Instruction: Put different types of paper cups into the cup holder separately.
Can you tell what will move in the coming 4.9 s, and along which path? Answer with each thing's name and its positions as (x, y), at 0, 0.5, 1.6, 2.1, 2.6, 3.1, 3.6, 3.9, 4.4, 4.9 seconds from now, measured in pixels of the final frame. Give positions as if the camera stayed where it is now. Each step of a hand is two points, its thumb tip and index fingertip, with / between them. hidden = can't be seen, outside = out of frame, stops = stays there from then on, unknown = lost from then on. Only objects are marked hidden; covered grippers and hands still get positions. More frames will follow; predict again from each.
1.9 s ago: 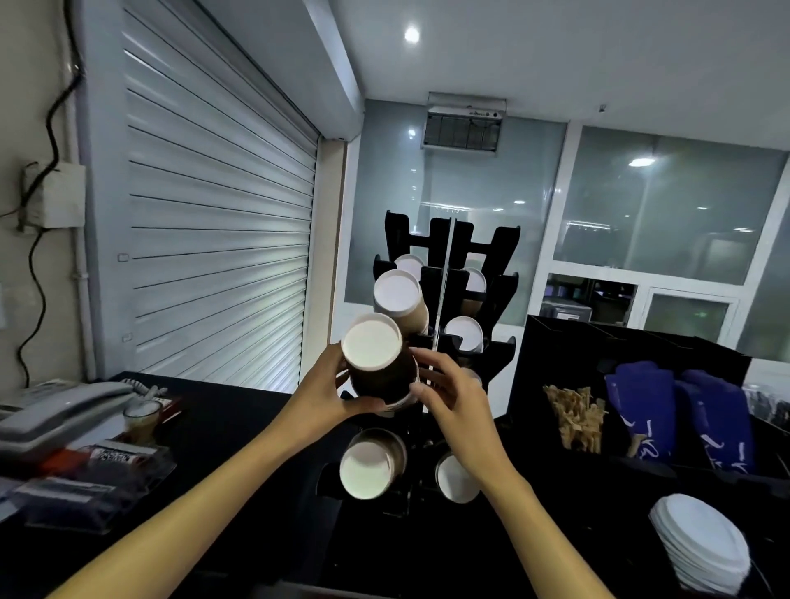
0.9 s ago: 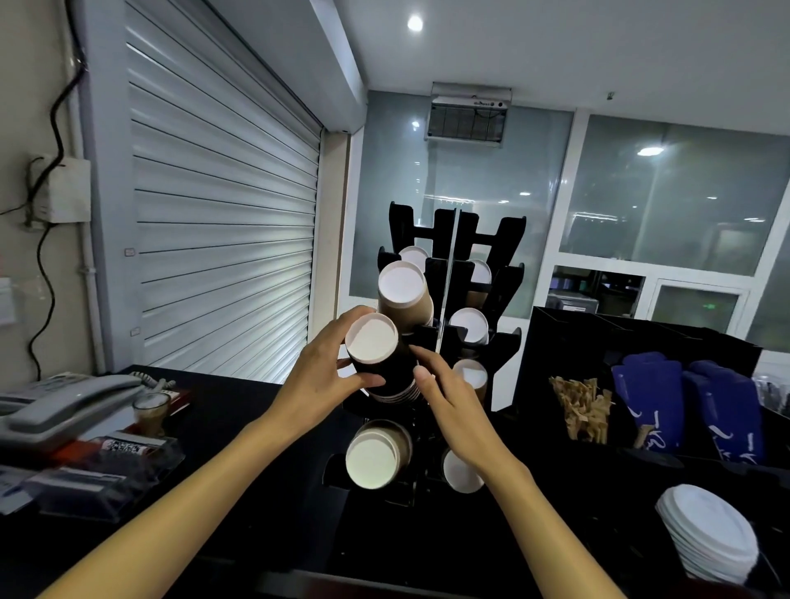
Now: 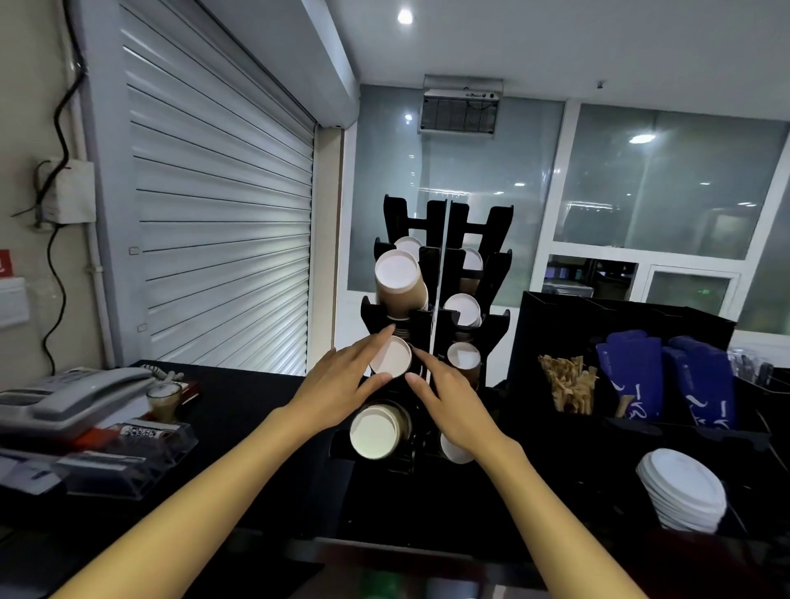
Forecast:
stack of ribbed brown paper cups: hidden hidden outside outside outside outside outside (435, 451) (447, 352) (456, 299)
left hand: (390, 373)/(392, 322) (371, 438)/(375, 397) outside outside outside outside outside/(379, 505) (471, 503)/(405, 366) (461, 380)/(425, 299) (466, 318)/(438, 262)
right hand: (407, 375)/(415, 347) (418, 459)/(418, 412) outside outside outside outside outside/(434, 515) (440, 490)/(457, 410) (467, 385)/(478, 334) (478, 332)/(485, 294)

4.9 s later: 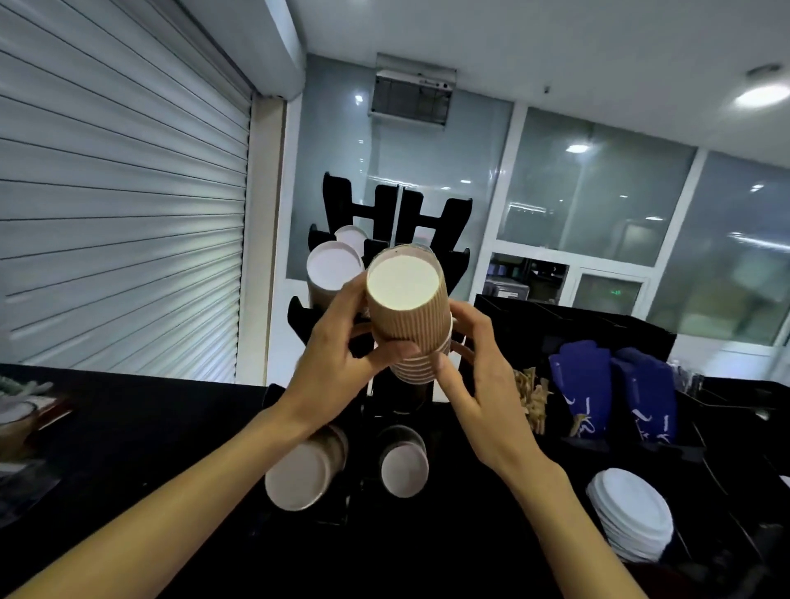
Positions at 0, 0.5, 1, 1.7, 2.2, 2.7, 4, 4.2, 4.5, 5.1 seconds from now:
stack of ribbed brown paper cups: (410, 311) (412, 321) (409, 322) (412, 361) (417, 364) (415, 374) (424, 385) (421, 385) (407, 379) (407, 379)
left hand: (421, 339)/(388, 262) (419, 340)/(393, 268) (419, 338)/(393, 265) (416, 387)/(403, 320) (410, 388)/(422, 321) (411, 395)/(419, 333) (417, 403)/(433, 352) (410, 407)/(425, 350) (388, 431)/(401, 376) (344, 582)/(361, 524)
right hand: (433, 350)/(443, 304) (440, 352)/(443, 309) (435, 355)/(436, 312) (452, 369)/(440, 334) (457, 367)/(441, 333) (448, 380)/(432, 346) (447, 398)/(446, 376) (446, 408)/(445, 379) (449, 454)/(448, 411) outside/(424, 561)

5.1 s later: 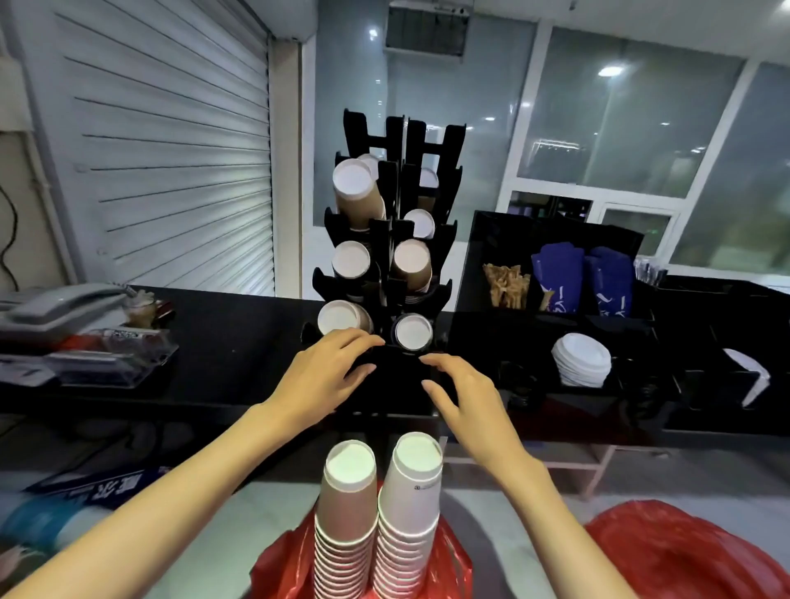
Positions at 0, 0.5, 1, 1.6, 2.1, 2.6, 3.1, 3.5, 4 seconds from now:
stack of smooth tan paper cups: (347, 498) (347, 498) (344, 482) (355, 486) (336, 473) (341, 455) (315, 436) (311, 425) (317, 451)
stack of smooth tan paper cups: (341, 574) (341, 574) (341, 574) (329, 588) outside outside outside (335, 598) (325, 571)
left hand: (371, 368)/(381, 339) (359, 470)/(356, 425) (354, 533)/(328, 464) (348, 541)/(338, 462) (322, 514)/(318, 446) (315, 494)/(320, 436) (291, 461)/(300, 419) (290, 454)/(294, 399) (299, 476)/(299, 413)
right hand: (423, 384)/(420, 358) (402, 484)/(393, 457) (383, 582)/(380, 547) (353, 575)/(369, 528) (318, 583)/(357, 526) (305, 596)/(355, 523) outside/(349, 541) outside/(379, 556) outside/(389, 567)

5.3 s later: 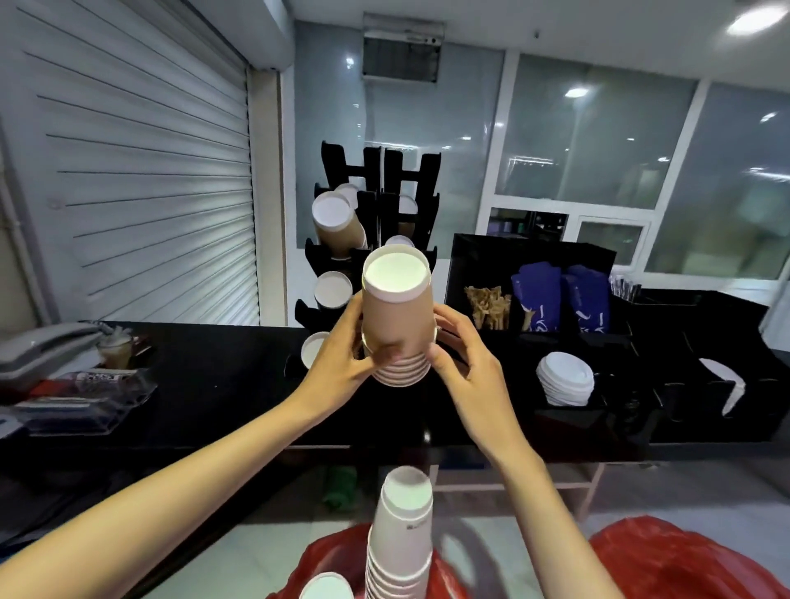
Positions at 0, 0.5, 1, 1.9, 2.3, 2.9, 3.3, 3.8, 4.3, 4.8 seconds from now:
stack of smooth tan paper cups: (397, 315) (383, 200) (347, 131) (348, 152) (346, 159) (350, 182) stops
left hand: (412, 344)/(385, 276) (397, 224)/(366, 160) (365, 159)/(324, 110) (351, 140)/(335, 99) (348, 157)/(338, 119) (342, 178)/(341, 153) (341, 164)/(343, 150) (361, 241)/(371, 227) (384, 419)/(391, 402) (348, 594)/(352, 549)
right hand: (427, 346)/(428, 306) (409, 217)/(412, 178) (383, 140)/(377, 113) (373, 157)/(365, 149) (368, 137)/(359, 125) (365, 166)/(352, 158) (371, 178)/(365, 165) (397, 244)/(394, 227) (425, 405)/(416, 380) (418, 568)/(407, 537)

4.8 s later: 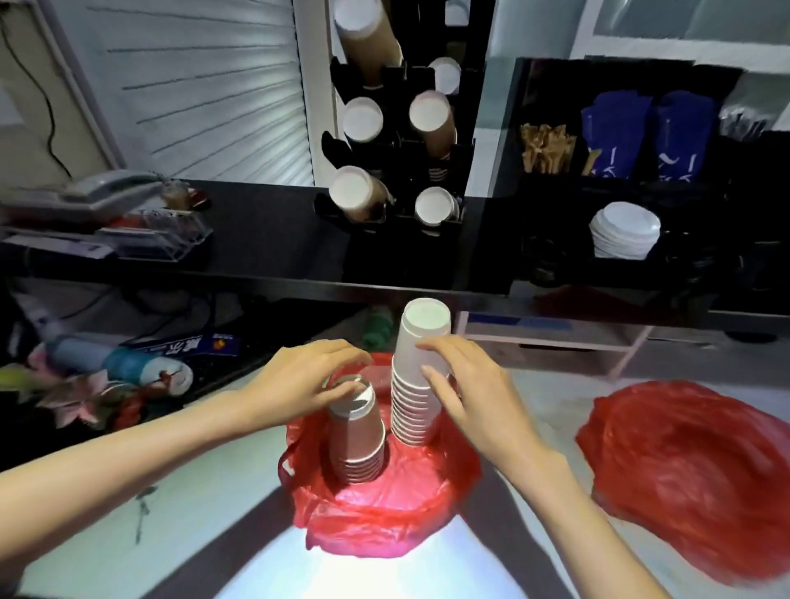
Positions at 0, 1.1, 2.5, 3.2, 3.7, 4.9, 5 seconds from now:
stack of smooth tan paper cups: (357, 430) (345, 426) (384, 260) (450, 9) outside outside outside
left hand: (366, 384)/(373, 356) (331, 429)/(333, 379) (344, 234)/(359, 160) outside outside outside outside
right hand: (426, 370)/(420, 348) (348, 461)/(375, 424) (402, 318)/(433, 287) (452, 79)/(482, 60) outside outside outside

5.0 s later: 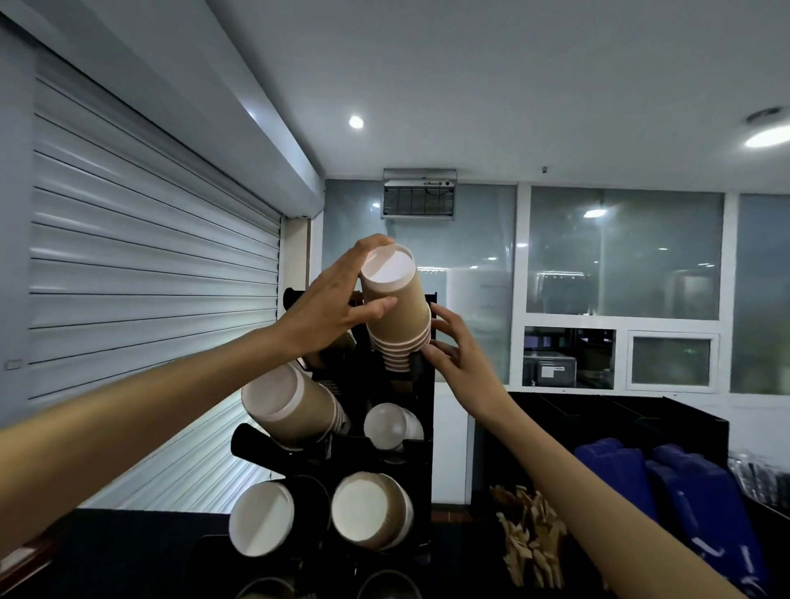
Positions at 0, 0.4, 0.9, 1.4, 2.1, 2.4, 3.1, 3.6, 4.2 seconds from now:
stack of smooth tan paper cups: (396, 305) (393, 308) (395, 323) (396, 344) (396, 351) (396, 351) (396, 351) (396, 351) hidden
left hand: (393, 299)/(390, 244) (392, 306)/(388, 251) (395, 330)/(390, 281) (388, 336)/(395, 301) (351, 399)/(363, 365) (299, 507)/(314, 466) outside outside outside
right hand: (424, 346)/(428, 308) (420, 349)/(421, 308) (419, 345)/(417, 314) (422, 349)/(413, 327) (438, 434)/(432, 402) (432, 591)/(415, 545) outside outside outside

